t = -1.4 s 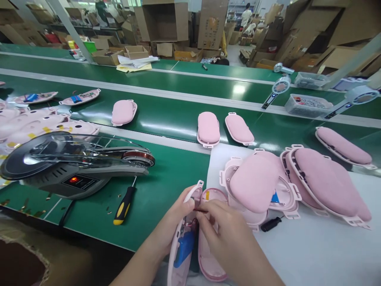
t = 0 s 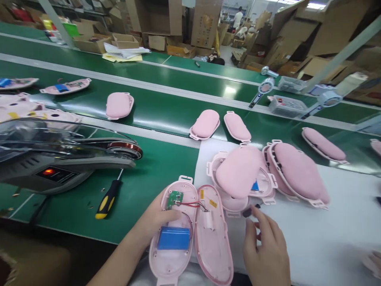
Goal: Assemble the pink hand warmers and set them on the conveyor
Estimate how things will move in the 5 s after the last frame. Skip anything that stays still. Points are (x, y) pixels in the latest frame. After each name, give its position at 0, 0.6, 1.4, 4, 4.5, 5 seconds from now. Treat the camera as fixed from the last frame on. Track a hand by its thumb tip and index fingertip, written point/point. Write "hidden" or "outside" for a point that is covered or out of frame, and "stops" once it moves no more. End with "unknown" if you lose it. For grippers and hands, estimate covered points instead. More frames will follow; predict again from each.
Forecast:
black-handled screwdriver: (250, 211) (243, 252) (206, 226) (280, 242) stops
right hand: (246, 222)/(246, 209) (246, 259)/(242, 255) (202, 229)/(196, 220) unknown

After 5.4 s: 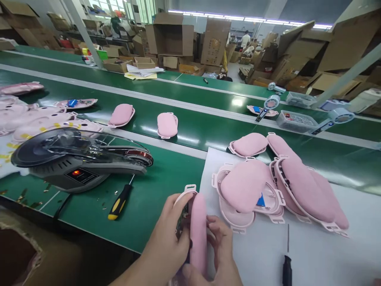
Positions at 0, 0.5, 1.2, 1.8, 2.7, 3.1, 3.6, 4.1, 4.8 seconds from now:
pink hand warmer: (193, 234) (197, 242) (201, 249) (202, 245) (199, 226) (200, 230) (202, 237) (180, 244) (209, 230)
left hand: (183, 225)/(195, 199) (185, 213)/(187, 218) (188, 224)/(186, 243) (183, 230)/(189, 237) (213, 262)/(197, 197) unknown
right hand: (191, 265)/(208, 228) (212, 279)/(209, 222) (206, 279)/(204, 223) (196, 279)/(200, 221) (200, 284)/(196, 225) unknown

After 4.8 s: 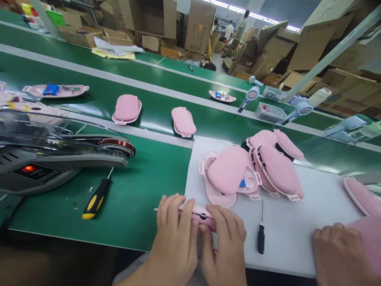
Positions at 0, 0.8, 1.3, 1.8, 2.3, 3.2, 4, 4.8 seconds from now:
pink hand warmer: (196, 214) (199, 217) (202, 207) (228, 166) (250, 131) stops
pink hand warmer: (183, 122) (183, 122) (183, 122) (183, 122) (193, 101) (184, 222) (188, 213) (191, 214)
left hand: (187, 219)/(195, 202) (185, 219)/(195, 203) (191, 207)/(200, 207) unknown
right hand: (207, 226)/(207, 208) (209, 227)/(212, 208) (216, 219)/(207, 207) unknown

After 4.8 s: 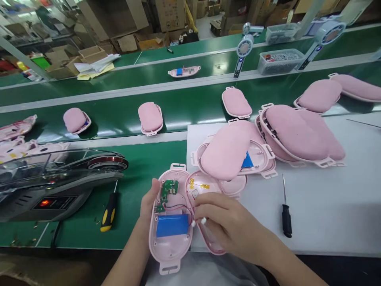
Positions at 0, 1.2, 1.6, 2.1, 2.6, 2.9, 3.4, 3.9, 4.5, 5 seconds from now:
pink hand warmer: (183, 217) (163, 223) (162, 230) (164, 231) (173, 228) (171, 228) (166, 231) (165, 238) (170, 236) (186, 224)
left hand: (159, 178)/(192, 180) (151, 188)/(179, 173) (150, 193)/(179, 173) (150, 200)/(178, 176) unknown
right hand: (204, 212)/(194, 224) (180, 197)/(181, 211) (178, 200)/(187, 212) (183, 206)/(189, 211) (184, 206)/(188, 214) (182, 199)/(180, 208) (173, 199)/(174, 212) (181, 209)/(181, 220) (191, 206)/(189, 215) (266, 211)/(283, 202)

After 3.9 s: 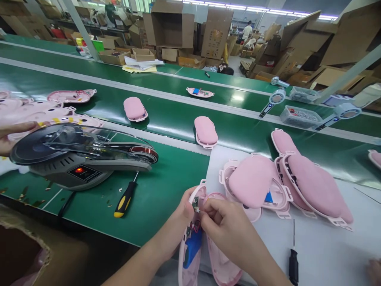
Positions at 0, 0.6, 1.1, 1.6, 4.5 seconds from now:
pink hand warmer: (201, 241) (205, 240) (206, 235) (201, 231) (215, 227)
black-handled screwdriver: (293, 261) (293, 261) (293, 261) (268, 256) (278, 236)
left hand: (187, 198)/(204, 185) (194, 208)/(207, 191) (191, 191)/(203, 191) (189, 183)/(208, 192) (207, 216)/(216, 198)
right hand: (207, 218)/(210, 229) (217, 219)/(220, 226) (281, 249)/(294, 246) (273, 283)/(246, 250) unknown

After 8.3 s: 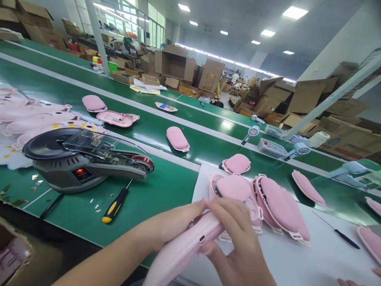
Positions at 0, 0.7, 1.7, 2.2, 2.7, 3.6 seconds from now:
pink hand warmer: (188, 248) (194, 235) (211, 155) (218, 151) stops
pink hand warmer: (177, 138) (177, 138) (177, 138) (177, 138) (181, 151) (185, 236)
right hand: (205, 244)/(204, 212) (207, 226)/(202, 218) (219, 147)/(220, 150) (192, 137)/(195, 135) (175, 165)/(187, 139) (241, 254)/(239, 245)

